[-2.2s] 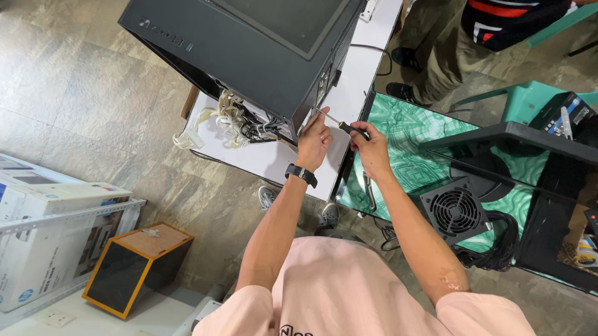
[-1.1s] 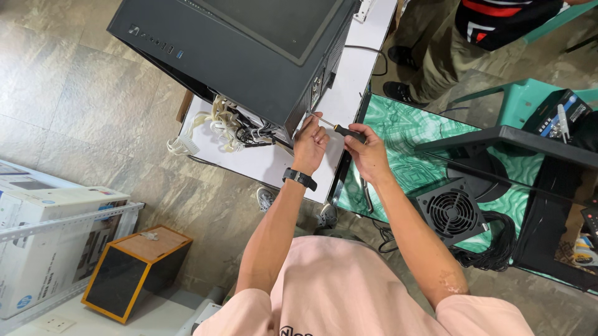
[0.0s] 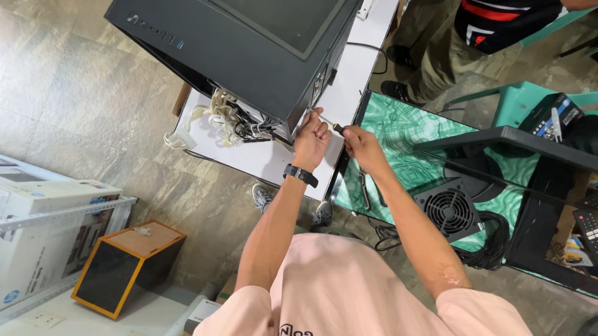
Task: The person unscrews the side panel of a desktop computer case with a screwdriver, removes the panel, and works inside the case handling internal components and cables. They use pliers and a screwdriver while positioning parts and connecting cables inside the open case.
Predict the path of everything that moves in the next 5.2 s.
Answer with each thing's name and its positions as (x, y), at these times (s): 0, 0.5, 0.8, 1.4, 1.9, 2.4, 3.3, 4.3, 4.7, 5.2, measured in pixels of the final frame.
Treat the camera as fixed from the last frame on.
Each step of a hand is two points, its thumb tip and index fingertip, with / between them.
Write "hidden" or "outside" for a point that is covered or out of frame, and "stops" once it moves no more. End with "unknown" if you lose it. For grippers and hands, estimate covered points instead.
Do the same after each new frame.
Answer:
black and orange screwdriver: (339, 129) (344, 125) (343, 124) (342, 127) (343, 126) (343, 127) (350, 134) (319, 160) stops
left hand: (314, 112)/(322, 110) (318, 109)/(326, 114) (323, 114)/(333, 117) (326, 114)/(334, 119) (326, 114)/(328, 121) (325, 115)/(328, 116) (312, 112)/(316, 116) (298, 145)/(304, 143) stops
right hand: (346, 131)/(341, 137) (370, 118)/(353, 133) (350, 133)/(352, 130) (345, 138)/(350, 128) (350, 134)/(352, 124) (350, 132)/(351, 123) (352, 144)/(356, 137) (324, 162)/(321, 158) (324, 161)/(321, 158) (323, 158)/(322, 153)

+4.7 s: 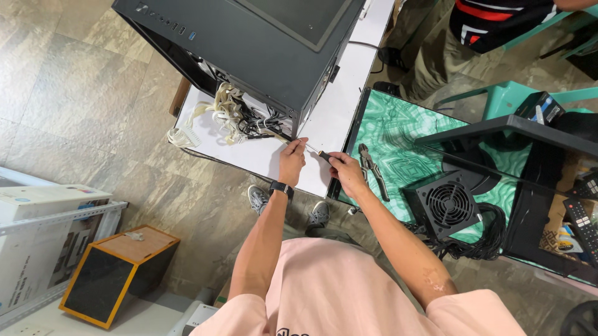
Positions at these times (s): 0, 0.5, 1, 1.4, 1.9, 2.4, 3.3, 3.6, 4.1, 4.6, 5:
black and orange screwdriver: (323, 155) (324, 152) (326, 153) (327, 153) (325, 153) (327, 152) (326, 154) (324, 153) (315, 150) (314, 148) (312, 146)
right hand: (329, 157)/(325, 154) (328, 154)/(326, 149) (333, 147)/(328, 152) (327, 153)/(325, 150) (326, 159)/(322, 154) (326, 156)/(330, 147) (322, 158)/(330, 153) (319, 158)/(325, 155) (311, 148)/(313, 151) (311, 148)/(315, 146) (309, 144)/(309, 145)

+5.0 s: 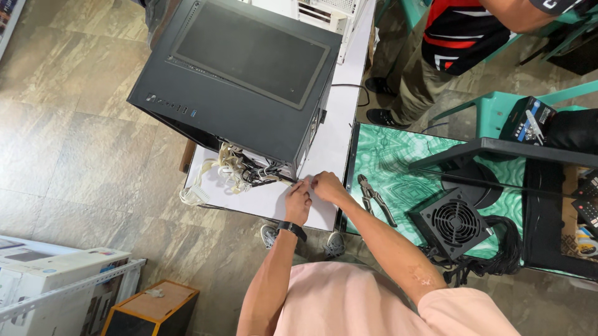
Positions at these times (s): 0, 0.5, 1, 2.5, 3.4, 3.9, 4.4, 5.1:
black and orange screwdriver: (312, 185) (308, 190) (311, 191) (337, 170) (332, 172) (334, 167) (331, 169) (332, 172)
left hand: (307, 179)/(308, 176) (300, 175)/(299, 180) (298, 172)/(298, 188) (318, 161)/(319, 160) (312, 160)/(313, 163) (320, 161)/(322, 163) stops
right hand: (309, 184)/(310, 184) (305, 183)/(308, 186) (309, 184)/(312, 182) (338, 175)/(337, 166) (330, 168)/(327, 178) (334, 170)/(336, 163) (333, 174)/(336, 164) (328, 183)/(332, 173)

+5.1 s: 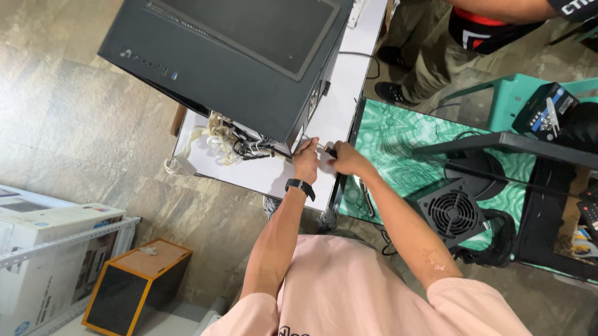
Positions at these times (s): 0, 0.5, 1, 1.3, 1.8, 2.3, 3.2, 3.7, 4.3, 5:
black and orange screwdriver: (330, 150) (330, 150) (329, 149) (331, 149) (325, 162) (319, 157) (316, 148) (351, 162) (394, 179) (390, 201)
left hand: (316, 137)/(320, 137) (316, 137)/(319, 139) (315, 136)/(316, 136) (314, 134)/(316, 139) (308, 136)/(313, 131) (309, 135)/(308, 131) (305, 132)/(307, 129) (303, 131)/(308, 129) (352, 163)/(356, 170) (373, 189)/(377, 186)
right hand: (324, 162)/(330, 151) (325, 158)/(332, 151) (325, 158)/(329, 154) (329, 158)/(333, 143) (319, 150)/(318, 153) (315, 149)/(316, 141) (316, 147)/(320, 139) (324, 144)/(330, 140) (383, 158)/(390, 162) (390, 185)/(387, 179)

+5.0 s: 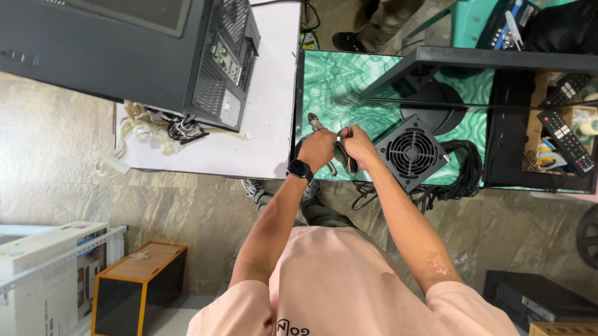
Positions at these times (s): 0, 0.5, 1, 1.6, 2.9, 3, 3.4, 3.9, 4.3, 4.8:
black and orange screwdriver: (347, 154) (347, 143) (345, 128) (346, 127) (343, 137) stops
bundle of white and black power cables: (152, 128) (152, 128) (152, 128) (152, 128) (136, 116) (136, 111) (141, 110) (135, 107) (136, 110) (120, 113)
left hand: (328, 146)/(332, 142) (328, 147)/(333, 141) (323, 145)/(332, 140) (337, 164)/(329, 150) (181, 136)/(134, 101) (170, 129)/(137, 100) (161, 122)/(146, 95) (156, 126)/(142, 96) (151, 123)/(146, 114) (137, 120)/(135, 102)
right hand: (344, 138)/(340, 132) (340, 140)/(341, 128) (345, 129)/(342, 114) (337, 129)/(340, 120) (212, 128)/(228, 105) (210, 124)/(228, 105) (209, 124)/(214, 110) (215, 124)/(220, 112) (201, 137)/(217, 125) (194, 139)/(204, 132)

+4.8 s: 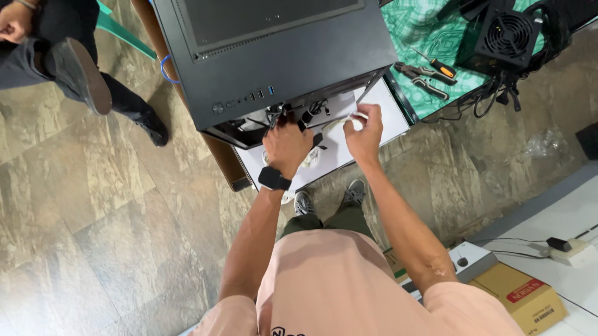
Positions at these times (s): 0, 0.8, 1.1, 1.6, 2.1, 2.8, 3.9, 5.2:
silver power supply unit: (338, 106) (332, 131) (341, 136) (351, 141) (346, 139) (344, 138) (349, 137) (352, 122)
bundle of white and black power cables: (280, 138) (277, 151) (289, 153) (298, 156) (283, 153) (289, 167) (302, 166) (307, 164)
left hand: (305, 129)/(292, 118) (304, 138)/(301, 127) (301, 136)/(298, 128) (270, 140)/(279, 133) (305, 160)/(286, 137) (296, 170)/(289, 145) (295, 142)/(296, 139) (243, 135)/(224, 122)
right hand: (348, 122)/(358, 108) (332, 154)/(337, 112) (342, 158)/(348, 114) (351, 163)/(354, 119) (351, 160)/(347, 113) (351, 161)/(346, 115) (332, 127)/(335, 116) (360, 142)/(379, 100)

